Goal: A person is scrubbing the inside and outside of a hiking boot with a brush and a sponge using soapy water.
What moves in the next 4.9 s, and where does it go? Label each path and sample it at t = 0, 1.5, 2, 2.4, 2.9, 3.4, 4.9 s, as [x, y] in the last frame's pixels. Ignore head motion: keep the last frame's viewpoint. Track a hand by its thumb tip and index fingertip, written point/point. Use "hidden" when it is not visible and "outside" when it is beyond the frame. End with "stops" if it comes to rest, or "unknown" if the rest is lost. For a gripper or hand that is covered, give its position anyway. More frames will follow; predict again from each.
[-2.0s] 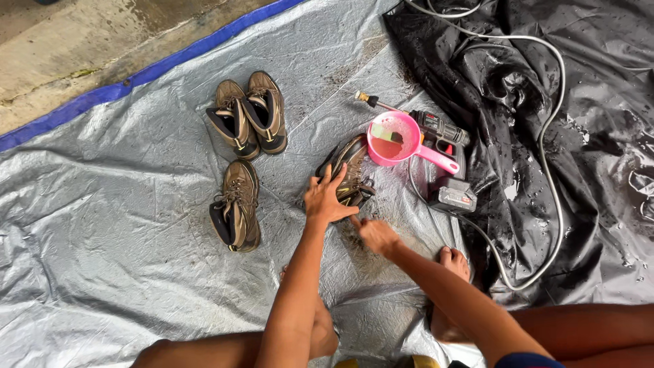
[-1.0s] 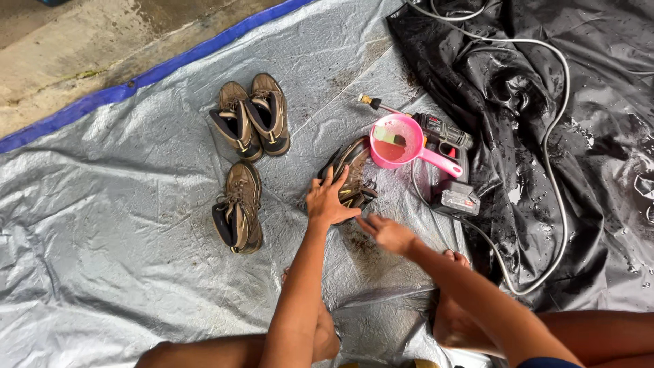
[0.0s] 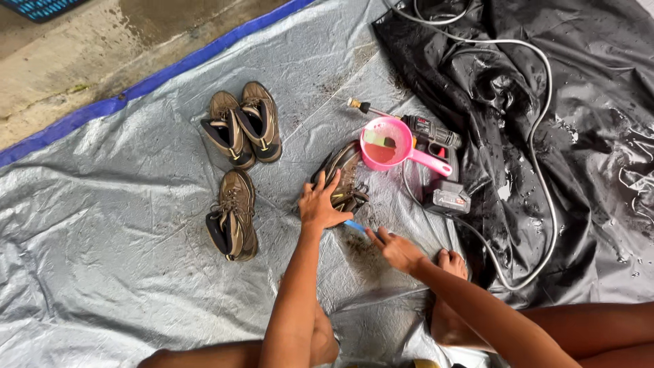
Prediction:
blue long-handled brush: [358, 227] [367, 217] [361, 217] [352, 220] [349, 225] [347, 225] [364, 227]
right hand: [387, 248]/[368, 230] [402, 238]/[385, 223] [392, 236]/[370, 219] [373, 239]/[355, 219] [368, 247]/[351, 226] [371, 247]/[352, 230] [401, 250]/[381, 232]

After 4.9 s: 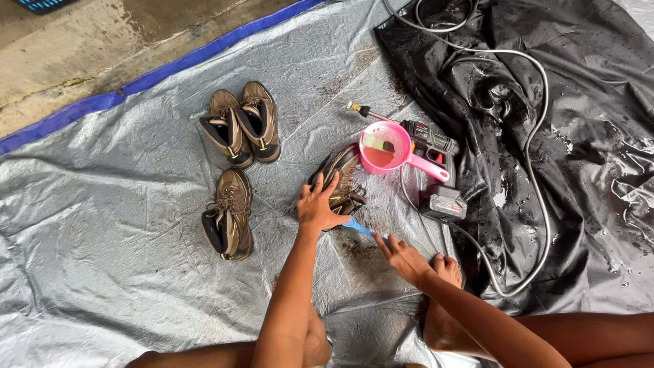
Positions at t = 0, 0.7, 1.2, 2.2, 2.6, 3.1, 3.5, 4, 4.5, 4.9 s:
blue long-handled brush: [361, 229] [355, 217] [362, 218] [349, 234] [344, 234] [342, 233] [347, 225] [353, 216] [362, 210] [349, 201]
left hand: [349, 221]/[337, 173] [350, 220]/[337, 172] [351, 220]/[337, 172] [351, 221]/[338, 173] [352, 219]/[338, 172] [350, 221]/[337, 174] [350, 220]/[337, 173] [351, 220]/[337, 173] [353, 204]/[332, 167] [339, 201]/[327, 185]
right hand: [397, 252]/[377, 234] [379, 237]/[360, 217] [389, 239]/[373, 221] [373, 257]/[359, 241] [365, 258]/[355, 240] [367, 258]/[350, 237] [356, 247]/[342, 229] [367, 236]/[353, 217] [388, 224]/[374, 209] [363, 215]/[356, 204]

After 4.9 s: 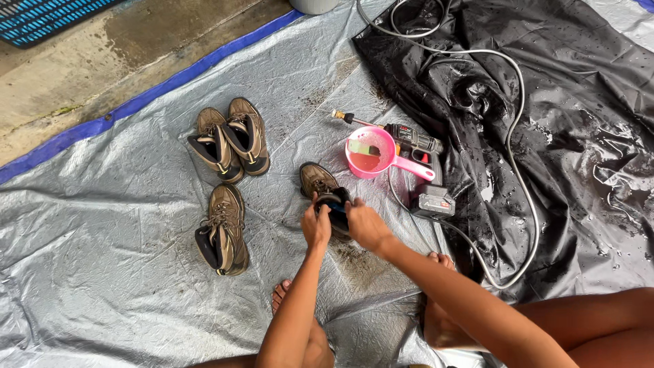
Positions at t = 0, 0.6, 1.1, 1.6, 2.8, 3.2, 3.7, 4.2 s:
left hand: [329, 207]/[316, 192] [324, 193]/[323, 182] [326, 205]/[328, 183] [320, 206]/[320, 180] [323, 204]/[322, 179] [321, 206]/[322, 179] [328, 210]/[335, 178] [329, 211]/[335, 179]
right hand: [353, 219]/[346, 209] [349, 226]/[342, 211] [342, 221]/[337, 204] [336, 215]/[334, 201] [340, 224]/[339, 214] [339, 216]/[337, 203] [349, 229]/[350, 219] [349, 238]/[348, 226]

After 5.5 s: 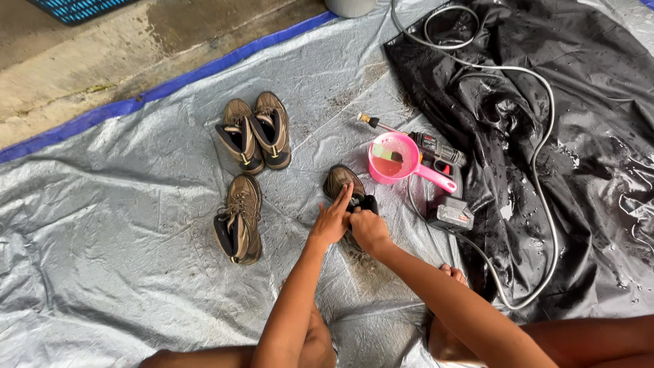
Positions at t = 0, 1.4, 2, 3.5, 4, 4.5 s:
right hand: [361, 221]/[359, 211] [364, 231]/[363, 230] [359, 219]/[359, 216] [366, 232]/[369, 235] [363, 222]/[364, 218] [387, 219]/[386, 220]

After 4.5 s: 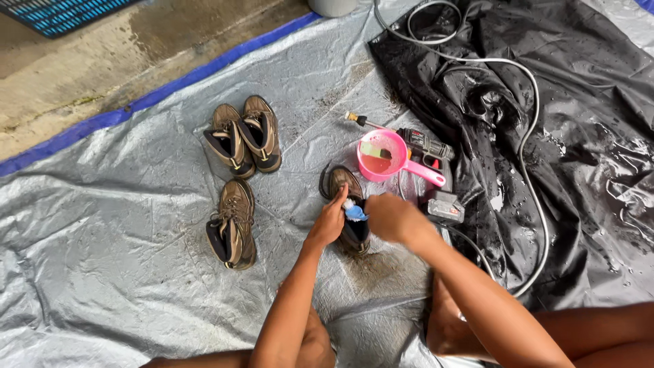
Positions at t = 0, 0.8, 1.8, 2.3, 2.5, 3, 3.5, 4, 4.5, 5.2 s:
brown hiking boot: [348, 206] [345, 204] [348, 198] [347, 204] [340, 214] [345, 223] stops
blue long-handled brush: [358, 214] [385, 168] stops
pale green scrub brush: [376, 151] [381, 145] [373, 156] [368, 162] [356, 171] [350, 203] [352, 203] [356, 197] [360, 193] [341, 204]
left hand: [341, 208]/[347, 180] [334, 205]/[348, 182] [363, 225]/[346, 222] [352, 226]/[343, 223] [338, 225]/[328, 221] [336, 247]/[332, 242] [345, 241]/[346, 228] [342, 247]/[346, 226] stops
right hand: [378, 216]/[377, 217] [370, 169]/[383, 161] [369, 155]/[375, 146] [378, 177]/[382, 164] [364, 183]/[360, 174] [361, 218]/[352, 203] [359, 214]/[348, 199] [365, 208]/[354, 193] [365, 203]/[353, 185] [348, 217]/[336, 202]

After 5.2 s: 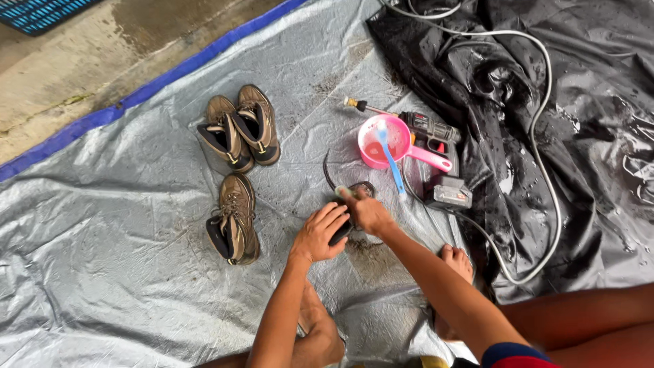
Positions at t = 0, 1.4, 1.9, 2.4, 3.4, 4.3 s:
pale green scrub brush: [345, 194] [360, 180] [371, 179] [372, 182] [359, 217] [353, 184]
right hand: [352, 207]/[340, 192] [363, 192]/[357, 176] [373, 192]/[368, 173] [372, 192]/[370, 175] [357, 237]/[357, 211] [352, 197]/[350, 178]

